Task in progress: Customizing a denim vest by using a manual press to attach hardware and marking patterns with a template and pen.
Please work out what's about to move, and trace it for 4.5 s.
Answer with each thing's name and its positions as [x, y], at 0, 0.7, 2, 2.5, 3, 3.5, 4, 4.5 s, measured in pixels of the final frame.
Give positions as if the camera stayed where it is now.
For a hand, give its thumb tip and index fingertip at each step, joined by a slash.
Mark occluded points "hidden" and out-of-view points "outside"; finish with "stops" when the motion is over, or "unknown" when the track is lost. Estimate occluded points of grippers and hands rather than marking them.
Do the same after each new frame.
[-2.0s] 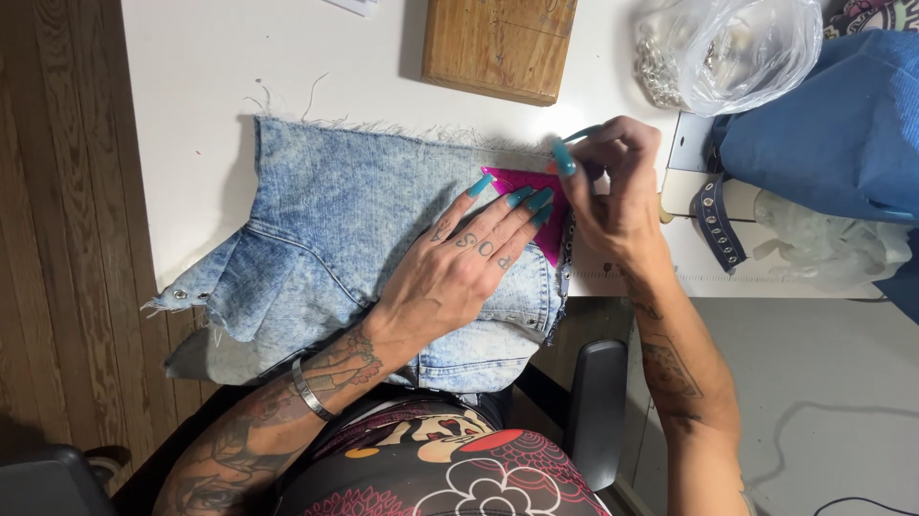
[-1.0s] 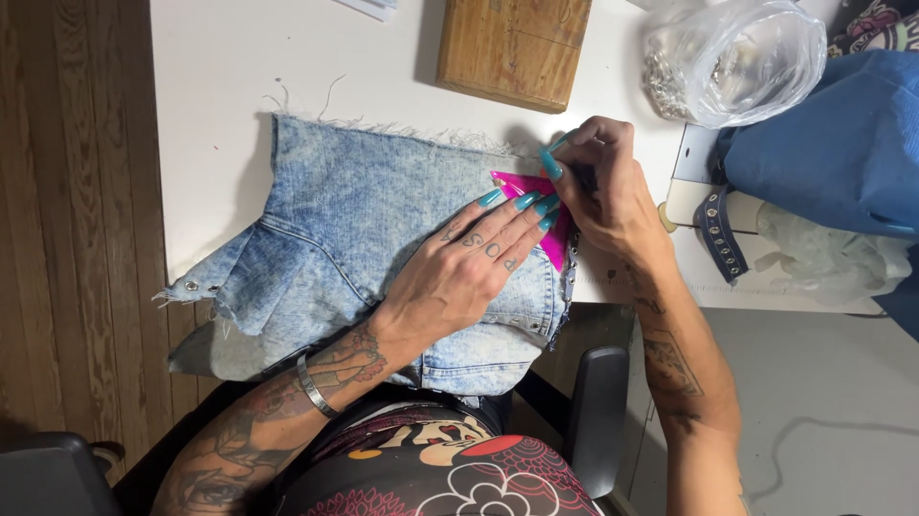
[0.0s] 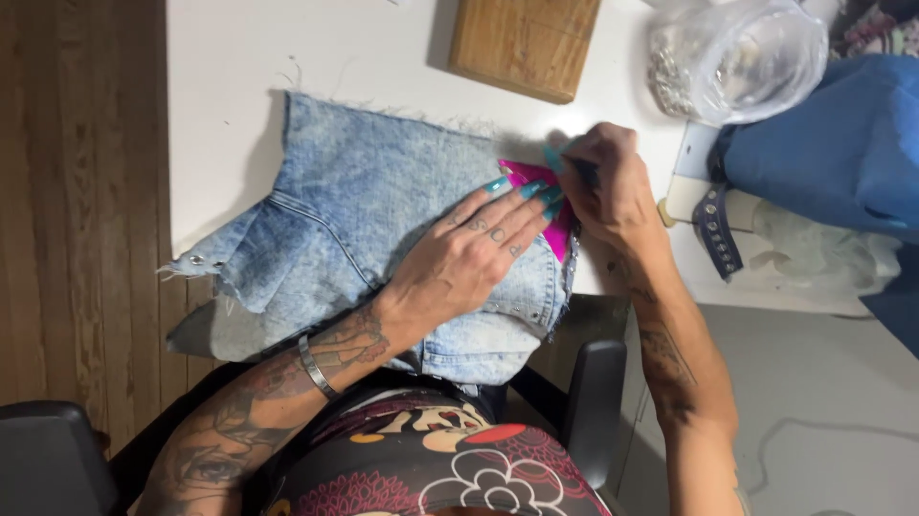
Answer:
pink triangular ruler: [547, 198] [548, 200] [548, 197] [547, 198] [547, 203] [545, 204] [562, 194] [502, 183]
small red marking chalk: hidden hidden hidden hidden hidden hidden [613, 174] [590, 170]
left hand: [507, 252]/[548, 217] [511, 248]/[551, 220] [511, 251]/[549, 215] [511, 252]/[546, 213] [510, 248]/[548, 220] [512, 245]/[547, 221] [519, 243]/[558, 215] [458, 221]/[500, 198]
right hand: [564, 165]/[587, 148] [556, 168]/[572, 151] [549, 155]/[567, 129] [546, 157]/[558, 137] [546, 161]/[558, 143] [538, 164]/[546, 170] [626, 175]/[667, 162] [602, 171]/[635, 159]

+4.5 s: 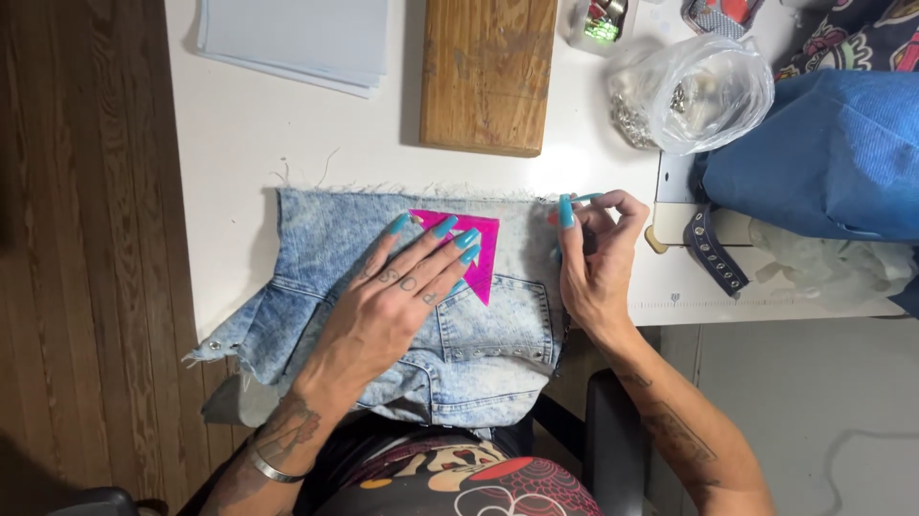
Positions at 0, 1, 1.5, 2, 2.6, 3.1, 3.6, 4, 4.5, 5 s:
small red marking chalk: [554, 218] [551, 214] [552, 216] [549, 216] [544, 216] [547, 216] [545, 218] [511, 217] [518, 213] [525, 209]
left hand: [432, 284]/[467, 259] [435, 291]/[480, 257] [444, 290]/[487, 255] [439, 286]/[485, 254] [435, 288]/[479, 257] [430, 288]/[482, 254] [432, 292]/[480, 259] [432, 297]/[469, 268] stops
right hand: [566, 218]/[594, 203] [562, 213]/[589, 200] [562, 212]/[591, 197] [562, 215]/[588, 201] [559, 212]/[585, 197] [561, 212]/[587, 197] [560, 216]/[586, 198] [525, 216]/[525, 202] [513, 201]/[514, 193] [529, 202]/[528, 199]

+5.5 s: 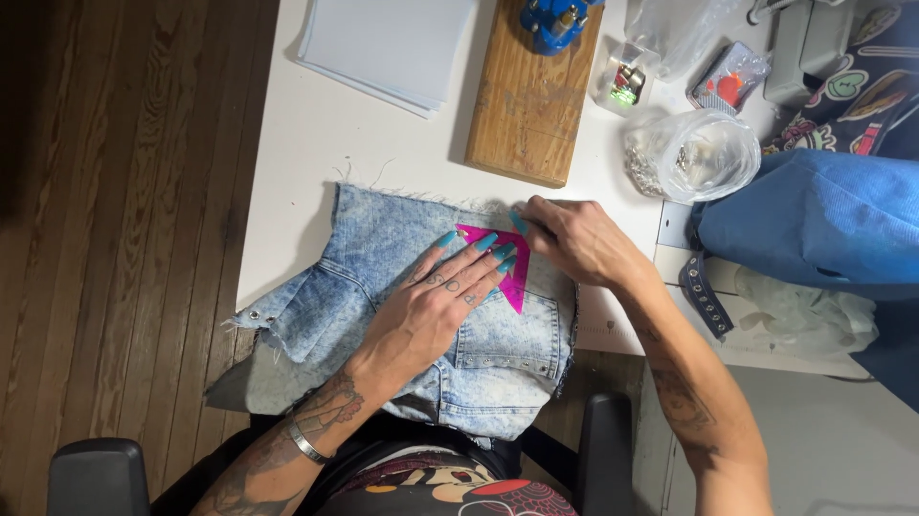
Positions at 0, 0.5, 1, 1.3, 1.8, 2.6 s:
right hand: [527, 234]/[534, 230] [514, 231]/[526, 229] [517, 230]/[528, 227] [513, 231]/[524, 228] [518, 231]/[523, 225] [708, 184]/[690, 199]

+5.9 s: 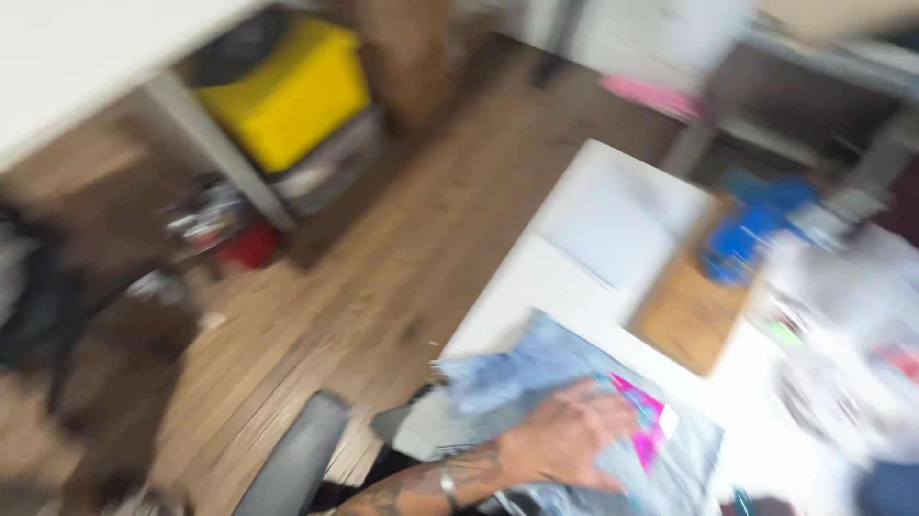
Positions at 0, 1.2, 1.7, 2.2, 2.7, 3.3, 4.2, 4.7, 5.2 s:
pink triangular ruler: [642, 416] [650, 382] [651, 383] [646, 379] stops
left hand: [626, 491]/[640, 424] [639, 441]/[647, 392] [635, 417]/[648, 388] [630, 410]/[647, 386] [623, 418]/[640, 396] stops
right hand: [736, 494]/[750, 493] [847, 384]/[827, 388] [833, 374]/[820, 392] [656, 360]/[660, 362] [647, 365]/[653, 364] [652, 362]/[655, 362] [641, 361]/[651, 365] [646, 371]/[652, 370] [649, 351]/[651, 357]

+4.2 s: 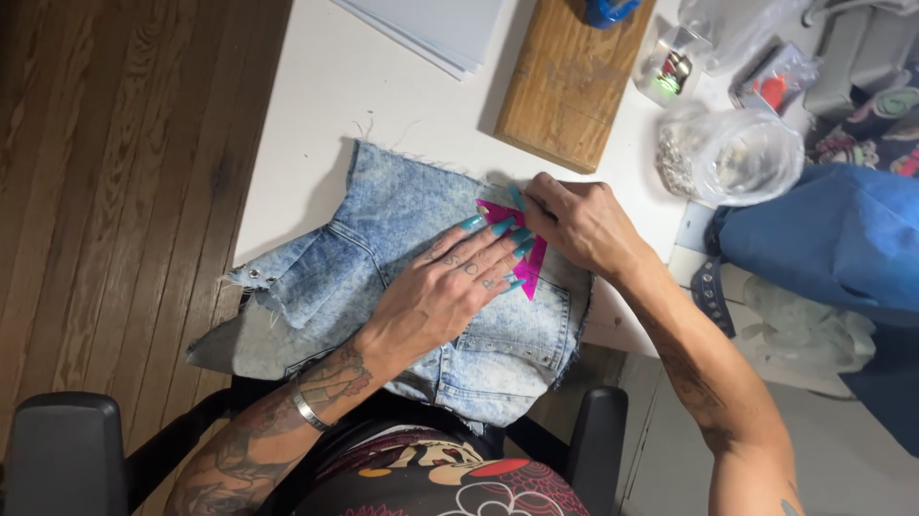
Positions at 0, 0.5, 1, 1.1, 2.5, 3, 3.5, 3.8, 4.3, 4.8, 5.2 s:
pink triangular ruler: [521, 239] [523, 237] [526, 239] [525, 238] [519, 237] [520, 238] [506, 235] [486, 232] stops
small red marking chalk: hidden hidden hidden hidden hidden hidden [589, 252] [553, 280] hidden hidden hidden
left hand: [506, 290]/[520, 255] [511, 290]/[523, 256] [511, 289]/[521, 254] [509, 288]/[519, 253] [503, 286]/[517, 252] [507, 283]/[521, 251] [491, 282]/[504, 247] [469, 275]/[487, 240] [474, 272]/[496, 236] [475, 270]/[498, 233] [476, 283]/[489, 243]
right hand: [523, 203]/[535, 204] [529, 213]/[536, 208] [533, 192]/[535, 196] [526, 198]/[525, 193] [520, 201]/[528, 196] [534, 191]/[540, 189] [607, 251]/[582, 255] [561, 275]/[544, 265] [510, 296]/[521, 290] [506, 292]/[517, 286] [508, 290]/[512, 263]

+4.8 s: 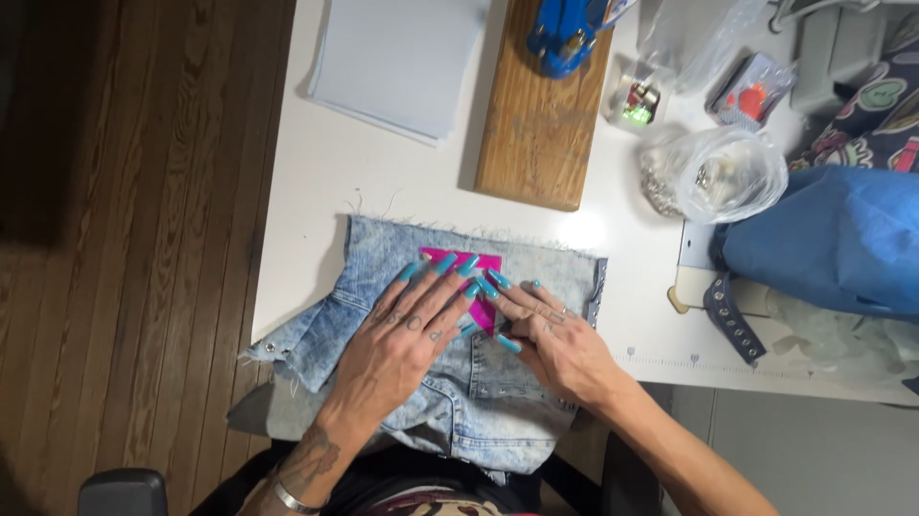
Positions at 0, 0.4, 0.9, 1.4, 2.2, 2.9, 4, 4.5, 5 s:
pink triangular ruler: [472, 280] [471, 280] [470, 284] [469, 282] [462, 295] [467, 284] [467, 276] [456, 279] [454, 277]
small red marking chalk: hidden hidden hidden hidden hidden [642, 203] [523, 240] hidden hidden
left hand: [458, 326]/[473, 289] [464, 337]/[467, 299] [461, 333]/[466, 297] [462, 333]/[468, 298] [433, 351]/[461, 313] [460, 341]/[470, 307] [457, 330]/[469, 301] [451, 331]/[460, 300] [445, 335]/[457, 300]
right hand: [497, 340]/[507, 333] [500, 338]/[499, 311] [499, 340]/[507, 334] [498, 340]/[505, 332] [509, 352]/[492, 327] [655, 210]/[629, 216] [528, 237]/[528, 246] [479, 247]/[485, 244] [461, 259]/[473, 254]

